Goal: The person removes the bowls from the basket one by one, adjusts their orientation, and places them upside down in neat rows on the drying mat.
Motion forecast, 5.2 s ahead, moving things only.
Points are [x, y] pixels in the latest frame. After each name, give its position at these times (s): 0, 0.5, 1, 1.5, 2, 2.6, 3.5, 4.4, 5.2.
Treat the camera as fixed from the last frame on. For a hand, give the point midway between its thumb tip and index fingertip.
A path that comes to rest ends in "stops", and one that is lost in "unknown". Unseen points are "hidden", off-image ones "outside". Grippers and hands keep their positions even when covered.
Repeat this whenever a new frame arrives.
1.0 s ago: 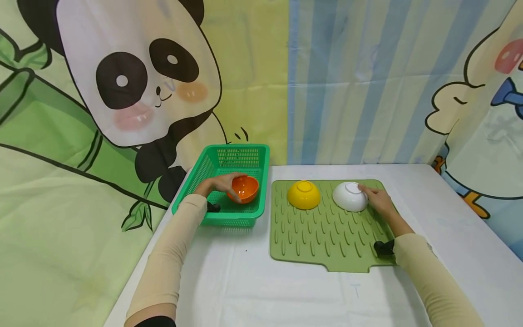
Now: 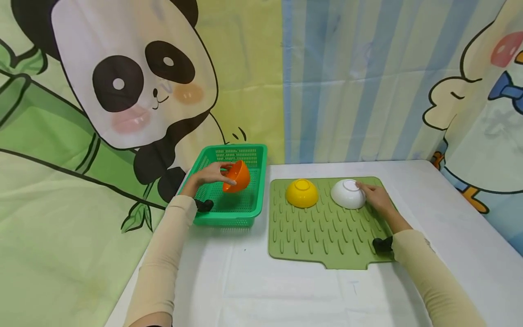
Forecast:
orange bowl: [237, 177] [250, 162] [283, 191] [295, 203] [294, 197] [296, 198] [293, 197] [294, 218] [300, 225]
left hand: [233, 174] [240, 159] [272, 189] [284, 202] [283, 197] [284, 196] [280, 194] [283, 211] [295, 224]
right hand: [360, 185] [360, 184] [359, 184] [361, 182] [327, 186] [296, 214] [296, 210] [306, 217] [310, 218]

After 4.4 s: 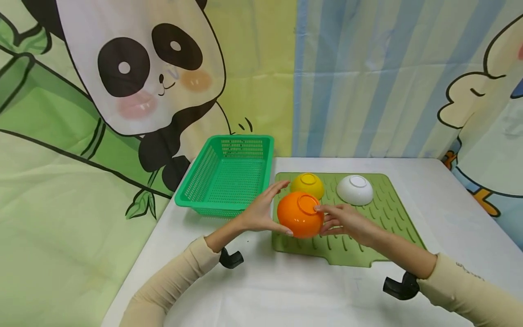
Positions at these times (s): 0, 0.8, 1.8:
orange bowl: [301, 214] [306, 222] [309, 227]
left hand: [290, 206] [302, 220] [306, 226]

